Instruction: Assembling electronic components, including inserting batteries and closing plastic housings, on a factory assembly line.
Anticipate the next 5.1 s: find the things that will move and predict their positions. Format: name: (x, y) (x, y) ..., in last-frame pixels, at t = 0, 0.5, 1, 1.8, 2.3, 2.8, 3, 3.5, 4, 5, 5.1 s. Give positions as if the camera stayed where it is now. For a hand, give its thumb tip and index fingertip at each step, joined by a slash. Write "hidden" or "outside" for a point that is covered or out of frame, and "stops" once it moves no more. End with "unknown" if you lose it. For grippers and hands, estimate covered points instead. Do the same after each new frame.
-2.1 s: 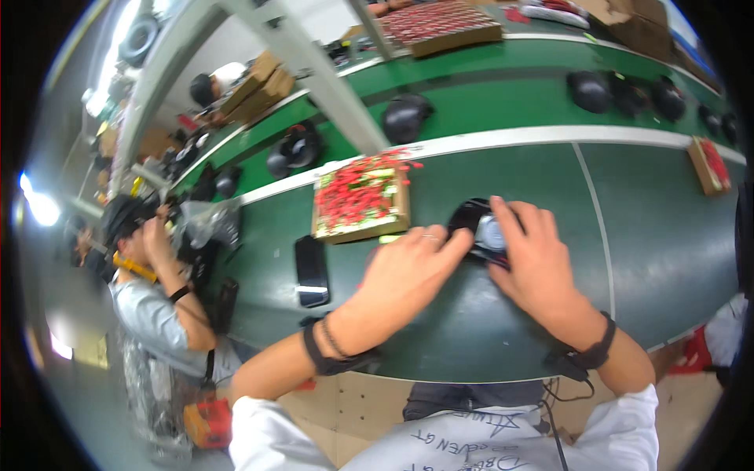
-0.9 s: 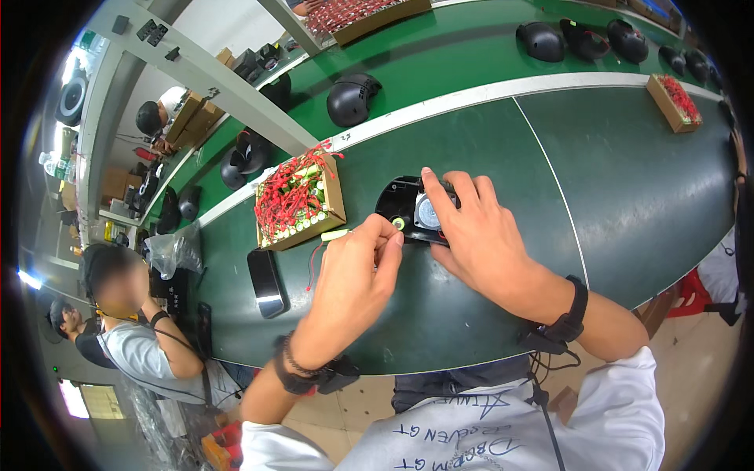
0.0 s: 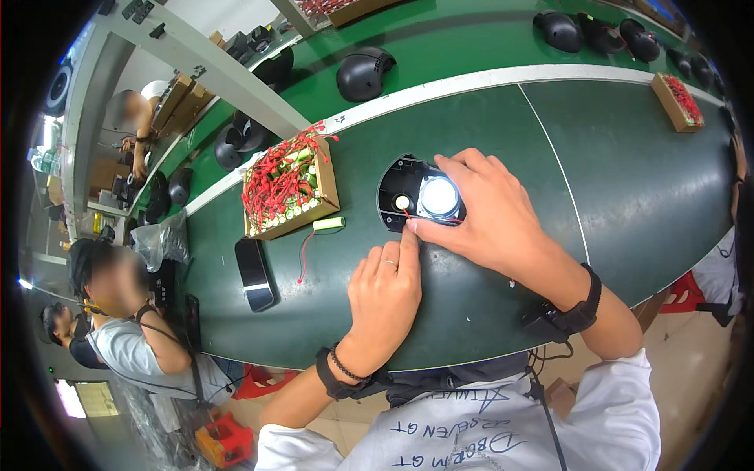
black housing half with speaker: (419, 195) (428, 184) (402, 149) (354, 159) (389, 184) (412, 161) (434, 145) (433, 159) (434, 153) (460, 2) (460, 2)
black domed cover: (363, 74) (363, 74) (363, 74) (363, 74) (398, 49) (460, 117) (472, 177) (472, 179) (473, 167) (482, 10) (482, 10)
left hand: (409, 253)/(405, 228) (424, 216)/(402, 156) (399, 207)/(338, 154) (329, 207)/(322, 192) (404, 185)/(389, 169) (420, 177)/(417, 158) (430, 175)/(425, 148) (433, 187)/(442, 156) (400, 139)/(462, 153) (394, 155)/(401, 129) (396, 156)/(403, 130)
right hand: (424, 223)/(446, 164) (432, 224)/(447, 171) (456, 190)/(450, 180) (399, 276)/(387, 253) (406, 75)/(392, 18) (479, 195)/(480, 114) (472, 255)/(470, 133) (473, 269)/(461, 151) (480, 261)/(465, 138) (435, 39)/outside (419, 32)/outside

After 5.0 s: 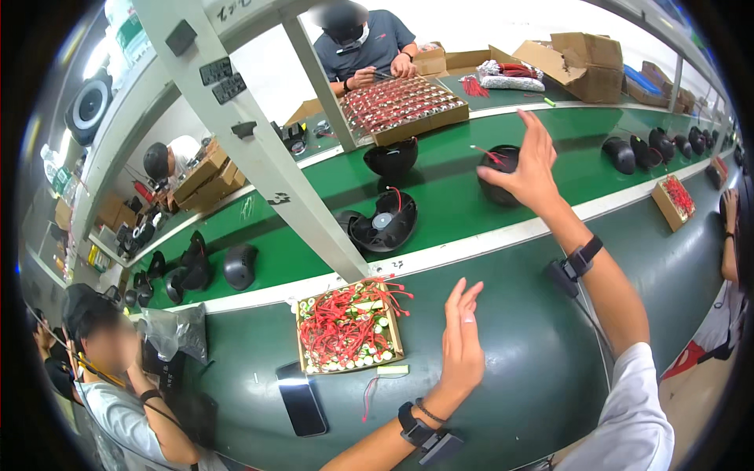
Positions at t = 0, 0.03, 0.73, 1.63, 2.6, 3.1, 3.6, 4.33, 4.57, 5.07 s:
black housing half with speaker: (391, 158) (391, 158) (459, 175) (434, 457) (508, 361) (504, 362) (501, 371) (525, 174) (578, 189) (578, 189)
black housing half with speaker: (385, 221) (385, 221) (385, 221) (385, 221) (385, 221) (385, 221) (385, 221) (385, 221) (444, 231) (457, 362)
green battery with red wire: (392, 370) (392, 370) (392, 370) (431, 360) (506, 376) (500, 377) (480, 377) hidden hidden hidden
left hand: (462, 308)/(462, 278) (464, 309)/(464, 279) (489, 313)/(455, 278) outside/(392, 439) (502, 392)/(474, 323) (501, 392)/(482, 324) (490, 391)/(475, 328) (499, 374)/(475, 316) (496, 377)/(474, 321) (499, 376)/(432, 314)
right hand: (485, 178)/(515, 118) (474, 171)/(499, 112) (483, 190)/(491, 176) (449, 364)/(430, 350) (495, 385)/(514, 372) (492, 388)/(510, 376) (503, 400)/(491, 373) (535, 181)/(548, 147) (461, 218)/(461, 184) (463, 357)/(468, 346)

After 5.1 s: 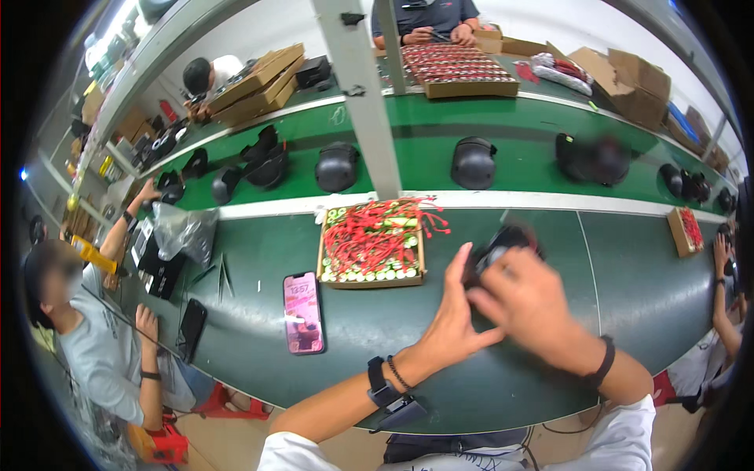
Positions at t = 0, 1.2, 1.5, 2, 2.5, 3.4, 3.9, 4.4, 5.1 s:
black housing half with speaker: (507, 257) (508, 301) (515, 296) (528, 290) (529, 289) (526, 291) (517, 292) (531, 302) (532, 303)
green battery with red wire: hidden (397, 180) (523, 113) (565, 219) (577, 236) (510, 303) (496, 317) (489, 323) (485, 319)
green battery with red wire: hidden hidden (442, 243) (509, 255) (559, 263) (506, 223) stops
left hand: (505, 327)/(461, 244) (502, 332)/(483, 257) (493, 332)/(475, 255) (492, 334)/(478, 256) (489, 335)/(477, 255) (488, 340)/(480, 260) (491, 343)/(489, 263) (480, 342)/(492, 267) (490, 326)/(492, 270)
right hand: (481, 294)/(488, 282) (409, 188)/(392, 167) (536, 140)/(533, 110) (563, 223)/(564, 204) (591, 232)/(597, 220) (517, 311)/(521, 294) (499, 328)/(505, 315) (512, 331)/(523, 270) (497, 338)/(514, 275)

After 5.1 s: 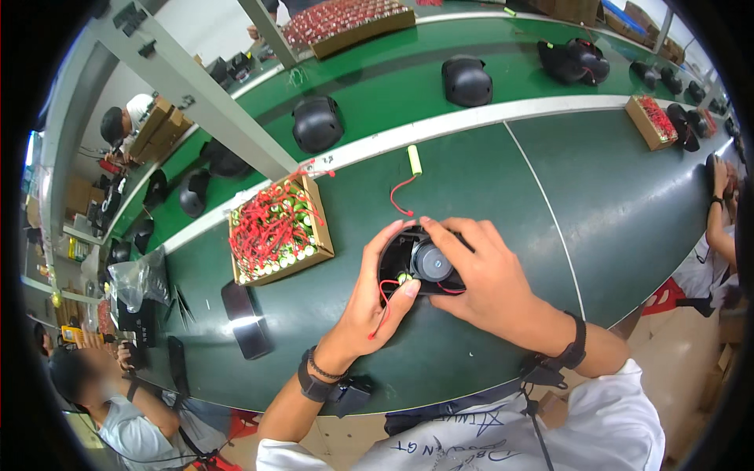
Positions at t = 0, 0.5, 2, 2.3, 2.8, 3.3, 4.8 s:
black housing half with speaker: (424, 261) (417, 266) (418, 264) (416, 261) (414, 263) (415, 265) (417, 247)
green battery with red wire: (405, 279) (397, 287) (402, 288) (399, 283) (395, 286) (397, 286) (401, 252)
left hand: (416, 285)/(398, 221) (407, 302)/(386, 269) (394, 308)/(390, 304) (400, 305)/(394, 303) (383, 302)/(383, 300) (394, 311)/(391, 308) (401, 283)/(356, 223)
right hand: (438, 293)/(427, 219) (432, 296)/(424, 225) (438, 294)/(425, 221) (435, 296)/(430, 223) (435, 296)/(428, 222) (435, 298)/(429, 223) (419, 278)/(437, 225)

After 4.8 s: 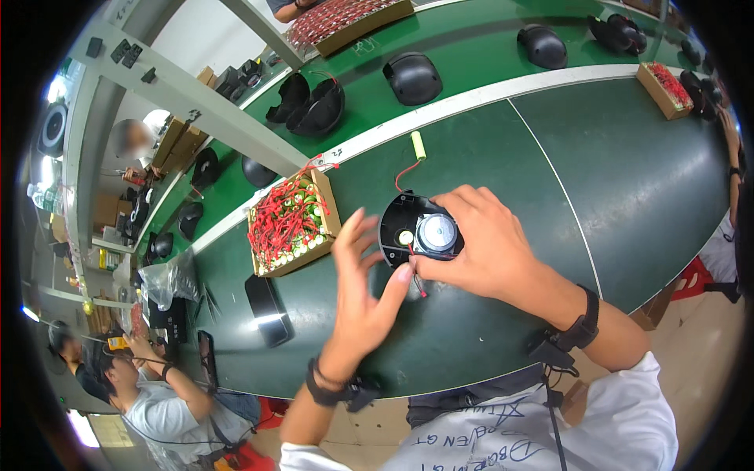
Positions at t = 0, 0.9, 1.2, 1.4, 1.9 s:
black housing half with speaker: (421, 232) (390, 219) (371, 212) (368, 216) (419, 235)
green battery with red wire: (405, 238) (384, 248) (352, 234) (325, 211) hidden
left hand: (405, 268)/(358, 212) (406, 253)/(322, 208) (373, 239)/(296, 213) (325, 227)/(336, 205) (420, 206)/(412, 187)
right hand: (423, 262)/(441, 209) (445, 230)/(449, 230) (425, 247)/(433, 243) (412, 304)/(402, 282) (452, 84)/(417, 37)

